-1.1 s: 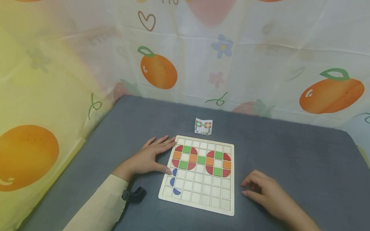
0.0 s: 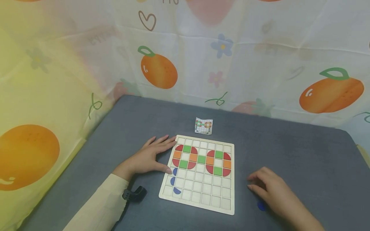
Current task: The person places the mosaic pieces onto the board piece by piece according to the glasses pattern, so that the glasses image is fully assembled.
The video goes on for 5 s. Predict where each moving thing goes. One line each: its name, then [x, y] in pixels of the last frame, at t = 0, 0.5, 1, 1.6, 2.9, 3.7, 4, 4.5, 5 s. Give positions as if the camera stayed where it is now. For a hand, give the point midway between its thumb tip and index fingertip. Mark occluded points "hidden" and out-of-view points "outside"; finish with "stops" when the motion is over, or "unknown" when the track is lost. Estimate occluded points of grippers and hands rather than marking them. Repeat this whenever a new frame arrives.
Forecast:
blue semicircle mosaic piece: hidden hidden [257, 194] [254, 184] [223, 183] stops
right hand: [243, 185] [244, 187] [252, 193] [247, 185] [223, 184] stops

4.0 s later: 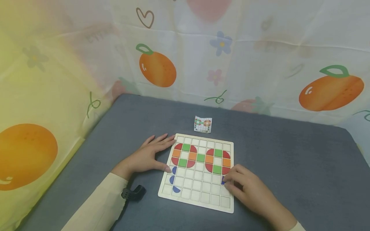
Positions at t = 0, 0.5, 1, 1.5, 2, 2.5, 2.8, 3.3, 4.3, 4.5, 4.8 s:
blue semicircle mosaic piece: [264, 200] [264, 200] [264, 200] [264, 200] [264, 200] [264, 200] [265, 198] [267, 197] [244, 191] [240, 189] [227, 191]
right hand: [221, 183] [221, 183] [221, 183] [234, 170] [265, 172] [261, 188] [259, 195] [260, 198] [247, 188] [235, 186] [223, 187]

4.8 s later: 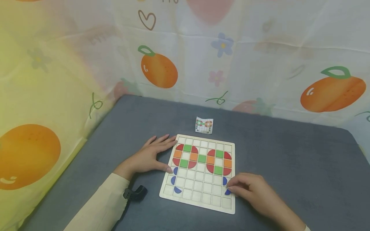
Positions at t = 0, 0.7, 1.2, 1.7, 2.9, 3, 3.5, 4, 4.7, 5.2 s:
blue semicircle mosaic piece: [262, 206] [262, 206] [262, 206] [262, 206] [263, 200] [262, 200] [262, 198] [260, 196] [231, 195] [217, 198]
right hand: [224, 188] [223, 192] [223, 191] [253, 173] [255, 199] [256, 200] [257, 199] [254, 197] [226, 196] [212, 200]

